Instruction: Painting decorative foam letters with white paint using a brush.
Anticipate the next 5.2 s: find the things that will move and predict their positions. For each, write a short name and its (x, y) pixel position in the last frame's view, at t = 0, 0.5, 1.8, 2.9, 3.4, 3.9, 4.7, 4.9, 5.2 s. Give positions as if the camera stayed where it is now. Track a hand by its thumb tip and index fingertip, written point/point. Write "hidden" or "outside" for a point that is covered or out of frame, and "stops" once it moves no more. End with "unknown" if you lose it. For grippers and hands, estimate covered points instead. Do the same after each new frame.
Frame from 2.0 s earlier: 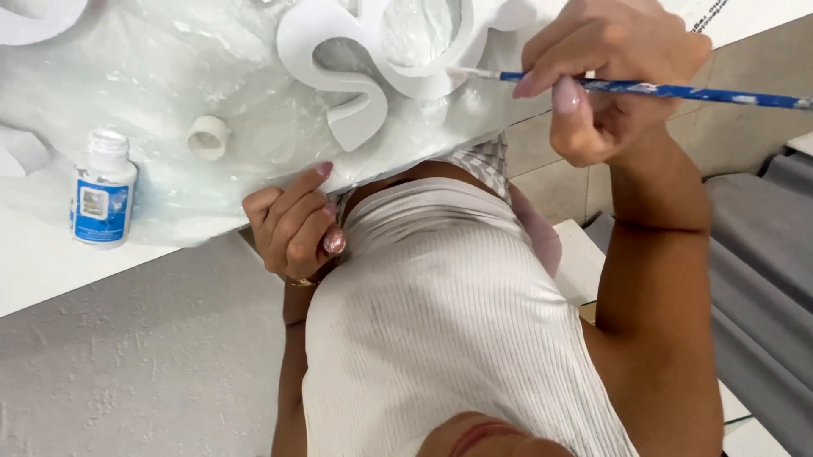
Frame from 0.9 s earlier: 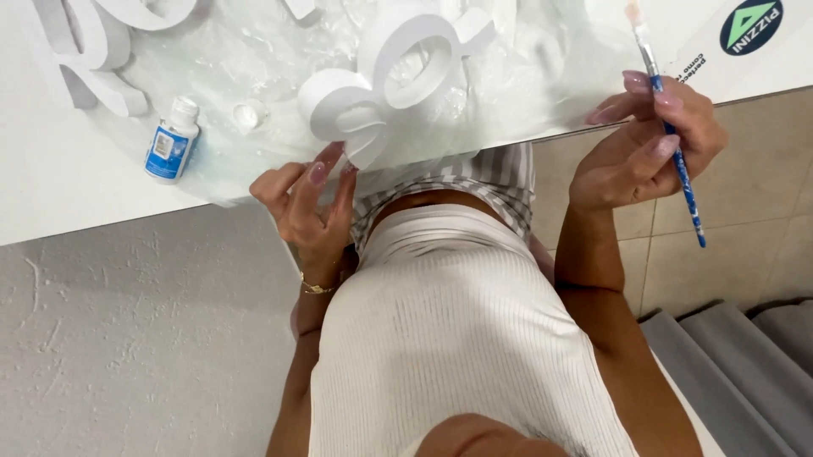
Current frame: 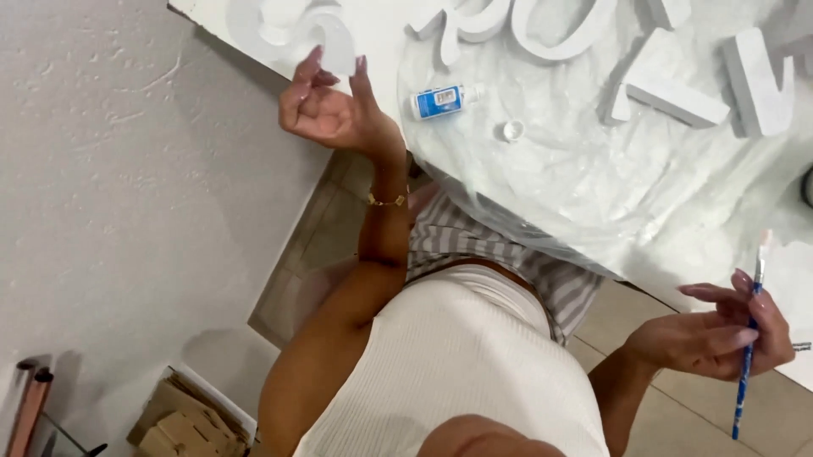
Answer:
blue paintbrush: (751, 333) (675, 313) (621, 286) (709, 304) (716, 305) (651, 330) (662, 289) (665, 282) (679, 294)
white foam joined letters SOL: (282, 19) (425, 45) (569, 82) (348, 174) (396, 168) (640, 120) (664, 162) stops
left hand: (354, 61)/(306, 88) (421, 97)/(396, 80) (505, 136)/(530, 139) (430, 171)/(444, 148) (412, 153)/(438, 129) (523, 166)/(474, 157) (577, 203)/(518, 175) (577, 200)/(517, 177) (574, 197)/(518, 175)
right hand: (758, 337)/(761, 303) (653, 293)/(642, 264) (616, 302)/(615, 285) (720, 314)/(722, 302) (723, 315)/(727, 300) (638, 346)/(646, 328) (665, 287)/(670, 286) (668, 277)/(674, 275) (680, 283)/(681, 281)

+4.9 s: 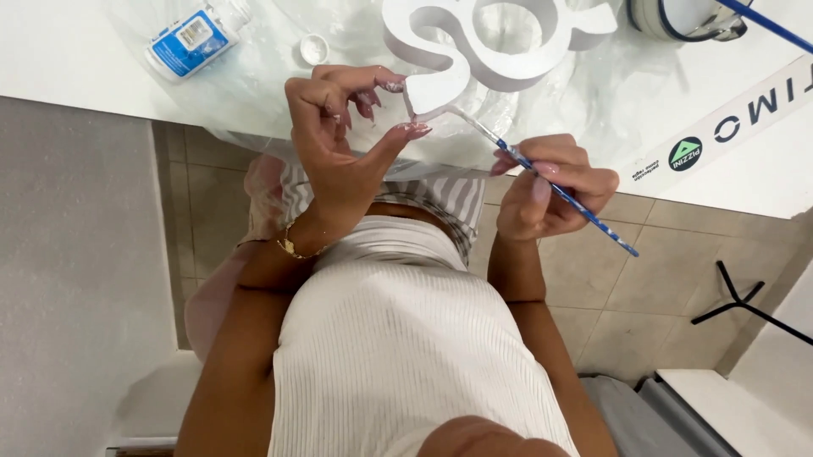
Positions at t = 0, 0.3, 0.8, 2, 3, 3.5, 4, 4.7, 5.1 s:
blue paintbrush: (542, 179) (559, 189) (535, 170) (578, 209) (431, 161) (418, 172) (439, 176) (530, 219) (529, 174)
white foam joined letters SOL: (502, 38) (504, 38) (508, 46) (475, 93) stops
small white bottle cap: (311, 51) (311, 51) (311, 51) (311, 51) (348, 98) (341, 94) (340, 92) (316, 76) (316, 76)
left hand: (426, 120)/(343, 119) (422, 117)/(343, 116) (425, 126)/(347, 127) (317, 76)/(273, 45) (344, 86)/(332, 76) (334, 84)/(328, 75) (336, 81)/(326, 74) (328, 135)/(317, 130) (399, 149)/(376, 97)
right hand: (545, 173)/(549, 168) (557, 176)/(557, 175) (540, 165)/(538, 162) (589, 214)/(592, 203) (389, 133)/(389, 128) (399, 144)/(384, 144) (421, 153)/(401, 153) (540, 223)/(526, 209) (516, 162)/(513, 151)

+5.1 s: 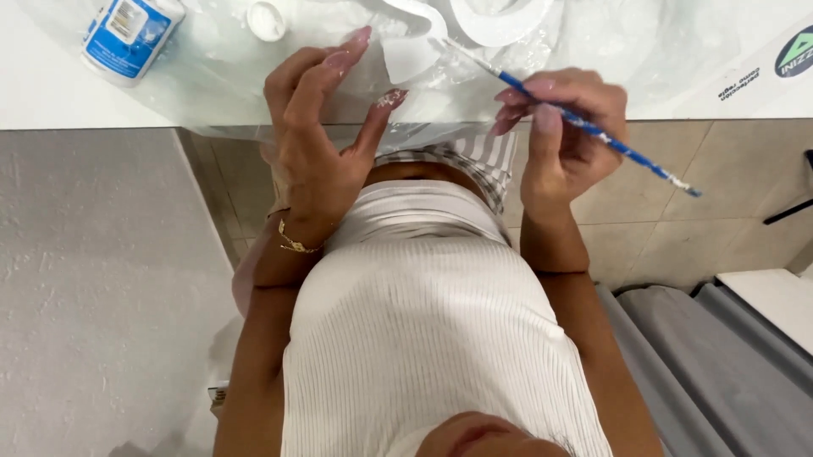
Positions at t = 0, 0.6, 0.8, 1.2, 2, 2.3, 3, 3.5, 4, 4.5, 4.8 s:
blue paintbrush: (569, 117) (594, 106) (550, 130) (562, 121) (613, 113) (617, 122) (496, 169) (503, 169) (579, 164) (587, 158) (595, 144)
white foam joined letters SOL: (489, 15) (489, 15) (489, 15) (489, 15) (489, 15) (489, 15) (431, 55) (415, 43) (444, 28) (461, 17) (463, 8)
left hand: (398, 100)/(355, 39) (392, 81)/(346, 61) (404, 83)/(344, 61) (409, 94)/(349, 59) (357, 157)/(347, 139) (351, 161)/(338, 134) (382, 116)/(353, 124) (385, 74)/(351, 98) (404, 58)/(408, 65) (419, 53)/(431, 61) (426, 40)/(436, 32)
right hand: (550, 103)/(545, 88) (541, 79)/(531, 75) (492, 106)/(480, 101) (505, 88)/(491, 86) (555, 74)/(556, 80) (576, 89)/(565, 86) (472, 145)/(460, 134) (475, 135)/(468, 128) (559, 147)/(538, 134) (570, 141)/(557, 131) (582, 131)/(565, 119)

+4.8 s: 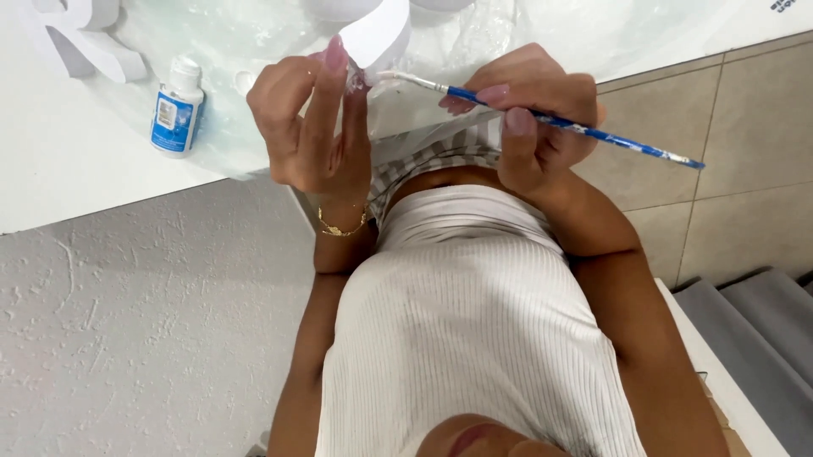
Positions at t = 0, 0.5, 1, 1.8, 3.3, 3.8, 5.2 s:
blue paintbrush: (540, 117) (587, 99) (496, 189) (564, 166) (555, 123) (545, 165) (505, 188)
white foam joined letters SOL: (384, 18) (390, 2) (394, 1) outside outside outside outside
left hand: (350, 60)/(334, 55) (359, 59)/(332, 49) (353, 68)/(331, 64) (348, 71)/(348, 85) (359, 63)/(353, 73) (354, 61)/(351, 72) (363, 64)/(357, 74)
right hand: (519, 107)/(498, 99) (553, 77)/(532, 77) (468, 161)/(462, 150) (515, 103)/(496, 110) (503, 72)/(478, 66) (486, 120)/(471, 115) (469, 129)/(460, 145)

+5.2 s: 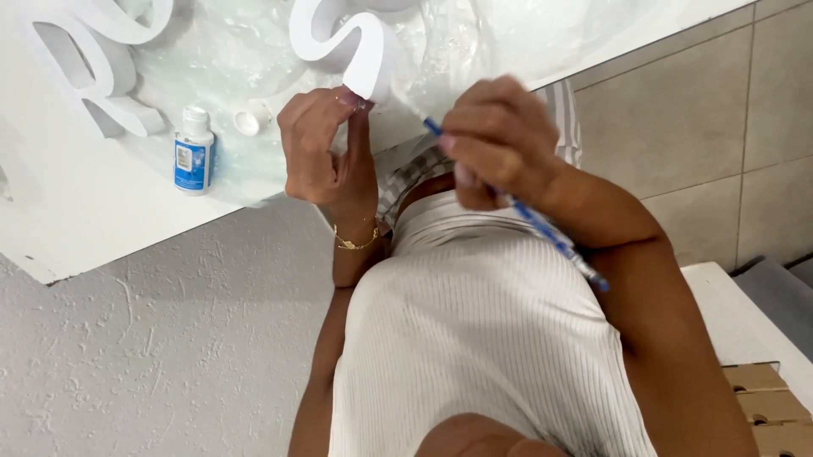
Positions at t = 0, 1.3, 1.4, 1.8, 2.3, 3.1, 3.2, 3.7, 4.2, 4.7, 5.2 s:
blue paintbrush: (500, 189) (502, 217) (485, 203) (481, 205) (476, 211) (489, 211) (505, 216) (563, 174) (633, 14) outside (616, 4)
white foam joined letters SOL: (366, 15) (371, 15) (372, 13) (370, 14) (373, 17) (376, 18) (375, 19) (370, 16) outside stops
left hand: (355, 91)/(348, 103) (371, 86)/(362, 100) (372, 88)/(362, 102) (372, 89)/(361, 100) (371, 88)/(361, 102) (376, 89)/(363, 103) (371, 90)/(362, 103) (369, 91)/(360, 102) (368, 130)/(344, 139) (455, 132)/(284, 94) (454, 109)/(278, 83)
right hand: (459, 137)/(451, 153) (474, 214)/(467, 178) (461, 193)/(463, 169) (474, 155)/(464, 173) (454, 172)/(445, 163) (456, 182)/(461, 170) (489, 161)/(477, 181) (528, 148)/(515, 134) outside outside outside

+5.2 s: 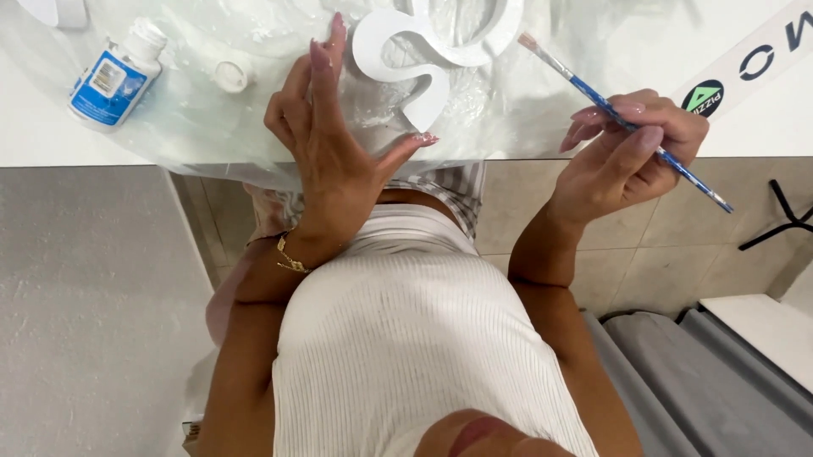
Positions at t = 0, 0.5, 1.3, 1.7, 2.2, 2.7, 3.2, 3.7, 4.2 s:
blue paintbrush: (626, 123) (490, 109) (506, 68) (510, 71) (513, 84) (465, 111) (507, 162) (514, 130) (565, 44)
left hand: (440, 139)/(310, 44) (422, 132)/(344, 78) (429, 133)/(391, 102) (428, 125)/(387, 105) (421, 122)/(381, 103) (406, 174)/(362, 141) (316, 177)/(313, 154) (311, 170)/(314, 148) (312, 170)/(317, 148)
right hand: (660, 128)/(629, 115) (488, 108)/(466, 83) (487, 54)/(479, 47) (466, 56)/(471, 51) (465, 64)/(466, 62) (441, 87)/(428, 86) (477, 129)/(466, 131) (481, 101)/(465, 114) (516, 20)/(498, 23)

